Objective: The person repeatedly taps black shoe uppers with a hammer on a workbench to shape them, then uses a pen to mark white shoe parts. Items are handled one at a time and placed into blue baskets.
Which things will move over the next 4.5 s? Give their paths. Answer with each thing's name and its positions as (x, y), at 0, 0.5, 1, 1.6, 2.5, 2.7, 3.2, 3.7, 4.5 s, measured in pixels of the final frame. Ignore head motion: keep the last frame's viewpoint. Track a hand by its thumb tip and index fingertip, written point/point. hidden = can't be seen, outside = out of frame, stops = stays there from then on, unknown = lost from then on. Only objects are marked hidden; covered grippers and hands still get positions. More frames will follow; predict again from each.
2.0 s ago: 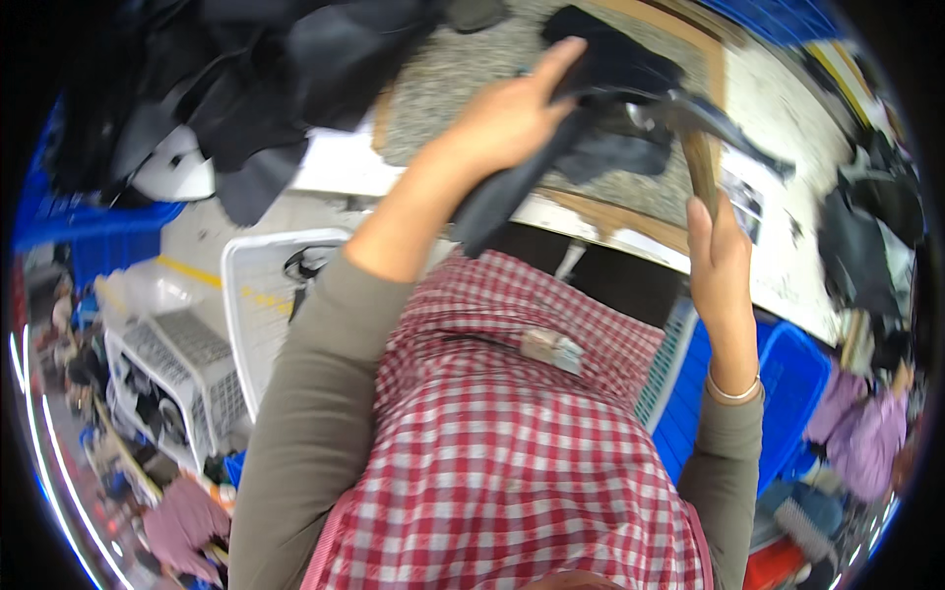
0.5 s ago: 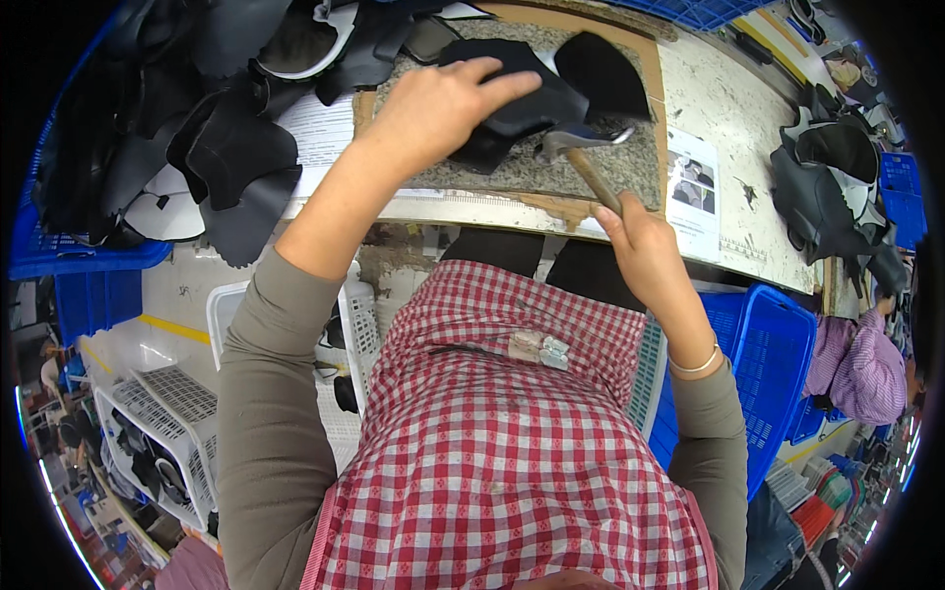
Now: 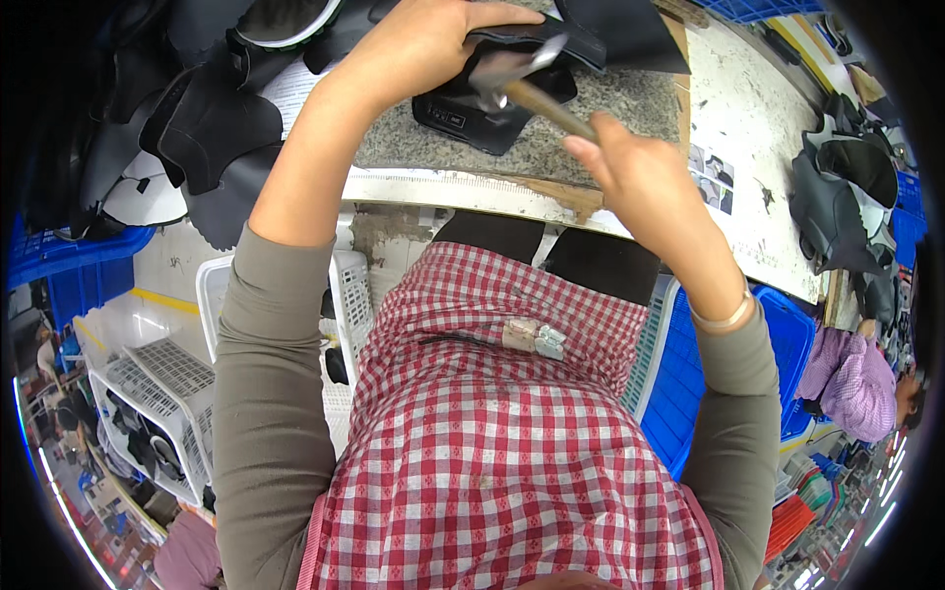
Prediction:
wooden-handled metal hammer: (534, 97) (570, 113) (729, 130) (589, 146) (580, 84) (544, 130) (569, 162) (600, 221) (629, 168)
black leather shoe upper: (532, 62) (527, 59) (516, 69) (502, 84) (470, 100) (492, 92) (312, 368) stops
black leather shoe upper: (219, 147) (219, 147) (219, 147) (219, 147) (219, 147) (219, 147) (219, 147) (232, 149) (541, 24)
left hand: (480, 49)/(534, 19) (464, 78)/(439, 31) unknown
right hand: (557, 138)/(590, 134) (578, 149)/(607, 150) (712, 216)/(700, 216) (602, 189)/(626, 193) (597, 137)/(622, 145) (562, 172)/(584, 168) (584, 213)/(589, 233) (596, 264)/(606, 277) (627, 229)/(639, 231)

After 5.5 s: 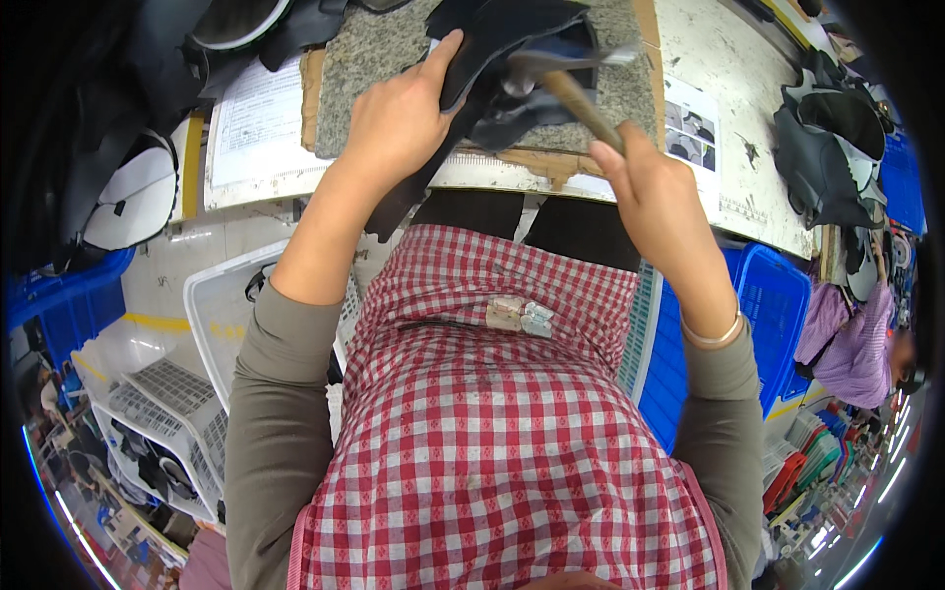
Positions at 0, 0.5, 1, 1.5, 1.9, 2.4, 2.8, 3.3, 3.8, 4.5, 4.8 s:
wooden-handled metal hammer: (569, 91) (627, 81) (594, 116) (627, 58) (612, 28) (613, 94) (579, 96) (615, 127) (599, 178) (596, 44) (581, 52)
black leather shoe upper: (484, 81) (531, 48) (565, 12) (564, 29) (552, 34) (507, 25) (255, 345) stops
black leather shoe upper: hidden hidden hidden hidden hidden (149, 12) (149, 12) hidden (478, 28) (458, 75) (453, 78)
left hand: (462, 89)/(458, 32) outside (509, 20)/(571, 1) outside outside (360, 51)/outside unknown
right hand: (584, 139)/(613, 150) (643, 152)/(664, 163) (617, 165)/(639, 179) (646, 122)/(660, 133) (623, 81)/(639, 87) (631, 142)/(633, 159) (586, 166)/(577, 169) (608, 175)/(607, 197) (588, 218)/(594, 217) (593, 101)/(617, 120) (570, 106)/(594, 115)

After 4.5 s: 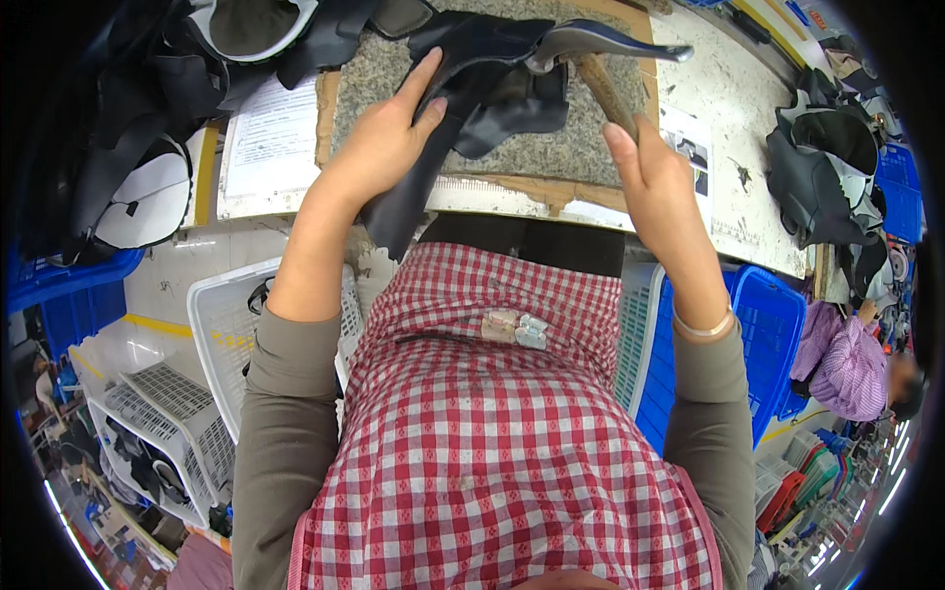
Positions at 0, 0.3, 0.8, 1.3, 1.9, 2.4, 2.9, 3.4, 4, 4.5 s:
wooden-handled metal hammer: (595, 77) (580, 84) (567, 114) (580, 152) (554, 145) (617, 159) (513, 178) (569, 150) (614, 161) (587, 159)
black leather shoe upper: (465, 103) (461, 107) (457, 82) (516, 85) (576, 98) (345, 164) (260, 381) (260, 381) hidden hidden
black leather shoe upper: hidden hidden hidden hidden hidden hidden hidden hidden (585, 65) (629, 124)
left hand: (445, 102)/(435, 50) (440, 103)/(431, 48) (510, 8)/outside (419, 127)/(483, 82) (483, 87)/(515, 60) (276, 241)/(280, 203) (146, 83)/(113, 65) unknown
right hand: (590, 132)/(613, 149) (569, 137)/(591, 145) (598, 184)/(617, 181) (598, 201)/(611, 202) (583, 183)/(607, 176) (622, 206)/(618, 210) (534, 218)/(554, 215) (586, 195)/(602, 200) (618, 210)/(630, 206) (604, 192)/(627, 194)

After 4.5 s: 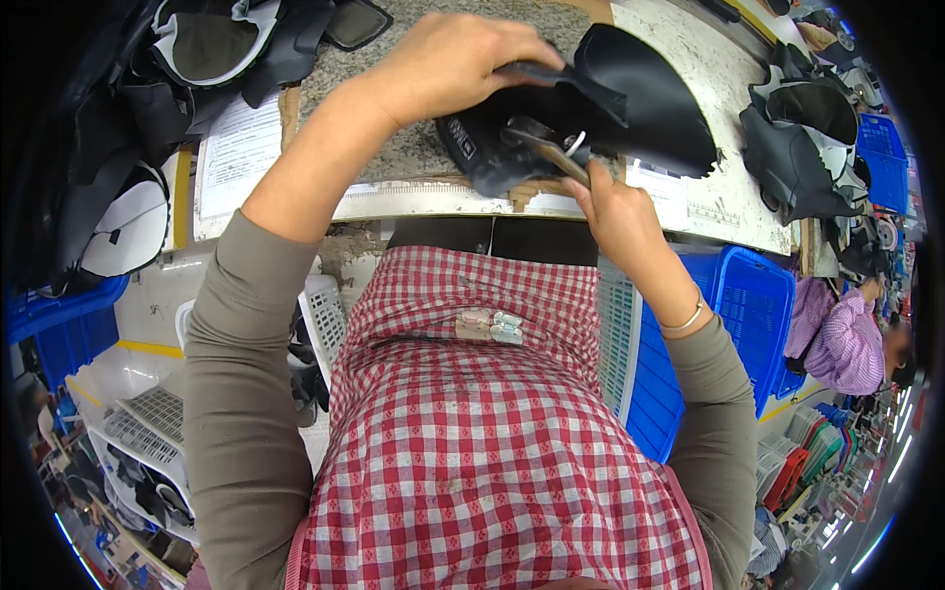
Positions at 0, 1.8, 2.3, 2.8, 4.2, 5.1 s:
wooden-handled metal hammer: (549, 150) (674, 132) (556, 169) (553, 192) (525, 133) (541, 154)
black leather shoe upper: (583, 111) hidden (418, 76) (510, 28) (434, 78) (226, 381)
black leather shoe upper: (91, 188) (91, 188) (91, 188) (91, 188) (91, 188) (110, 167)
right hand: (569, 182)/(593, 182) (666, 213)/(643, 213) (574, 213)/(591, 224) (578, 239)/(595, 244) (546, 171)/(560, 172) (545, 197)/(559, 217)

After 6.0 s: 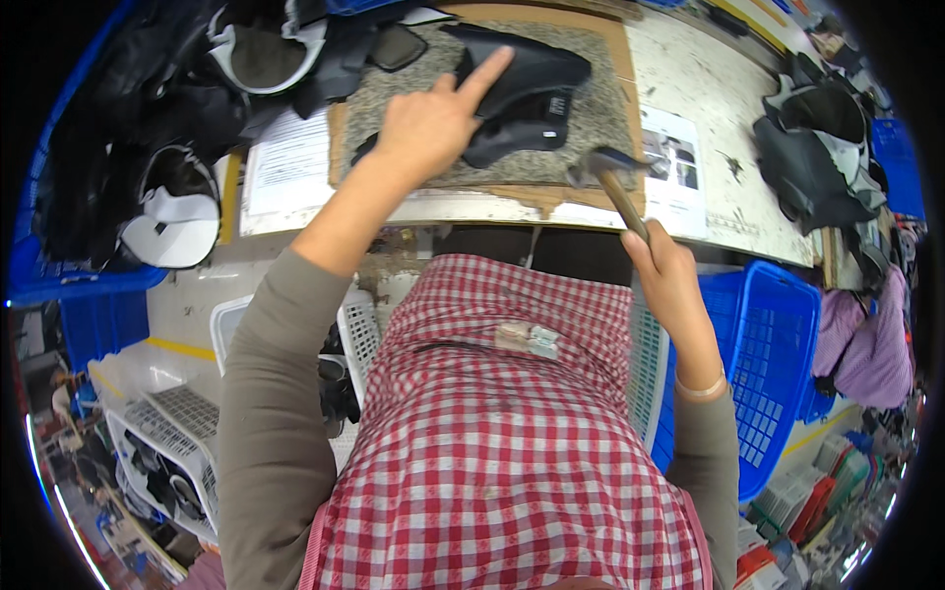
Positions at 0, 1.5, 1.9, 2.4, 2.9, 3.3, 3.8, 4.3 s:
wooden-handled metal hammer: (614, 189) (567, 127) (546, 136) (582, 139) (559, 104) (594, 111) (538, 149) (581, 205)
black leather shoe upper: (505, 96) (519, 67) (548, 50) (561, 77) (547, 89) (545, 57) (269, 376) (269, 376)
black shoe upper with white lining: (173, 214) (173, 214) (173, 214) (173, 214) (173, 214) (173, 214) (173, 214) (126, 246)
left hand: (471, 121)/(508, 56) (482, 93)/(518, 29) (491, 84)/(534, 41) (522, 56)/(545, 37) (523, 49)/(546, 33) (464, 70)/(502, 38) (164, 224)/(130, 202) (88, 273)/(81, 250)
right hand: (626, 235)/(641, 242) (573, 181)/(592, 191) (563, 191)/(575, 197) (601, 179)/(619, 192) (579, 141)/(604, 148) (610, 146)/(623, 153) (561, 192)/(576, 212) (589, 236)/(607, 253)

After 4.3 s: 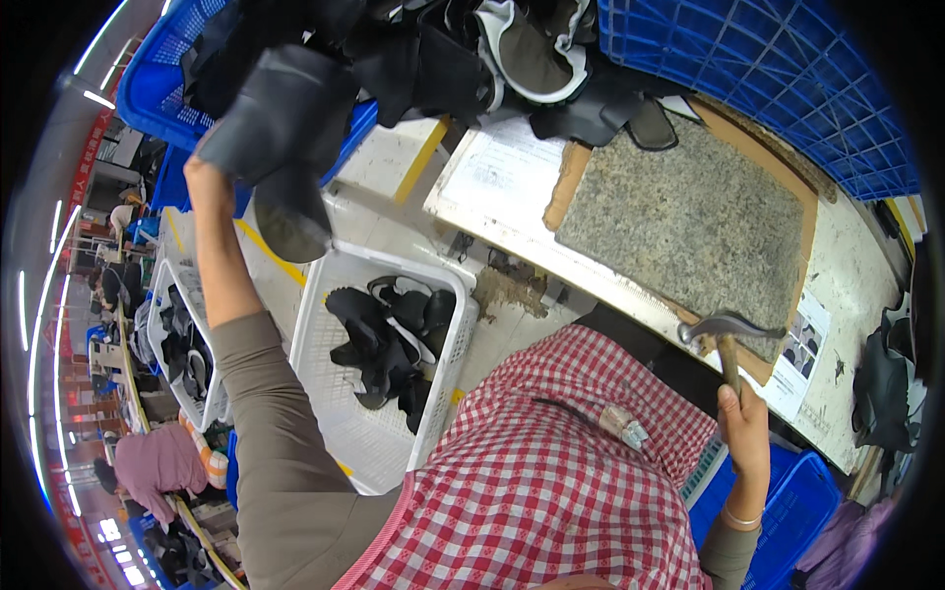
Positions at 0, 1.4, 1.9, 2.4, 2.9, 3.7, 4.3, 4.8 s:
wooden-handled metal hammer: (727, 351) (735, 303) (773, 274) (754, 282) (730, 301) (750, 313) (746, 299) (716, 348)
black shoe upper with white lining: (283, 140) (689, 239) (681, 255) (684, 254) (688, 248) (765, 267) (768, 266) (357, 276)
left hand: (231, 142)/(235, 116) (676, 263)/(708, 204) (687, 250)/(692, 191) (693, 254)/(696, 193) (692, 253)/(695, 196) (723, 257)/(760, 242) (761, 240)/(764, 223) (342, 310)/(325, 288)
right hand: (721, 382)/(723, 399) (731, 337)/(738, 347) (759, 316)/(770, 326) (757, 319)/(768, 331) (734, 329)/(743, 335) (750, 355)/(755, 362) (749, 332)/(758, 333) (717, 383)/(714, 405)

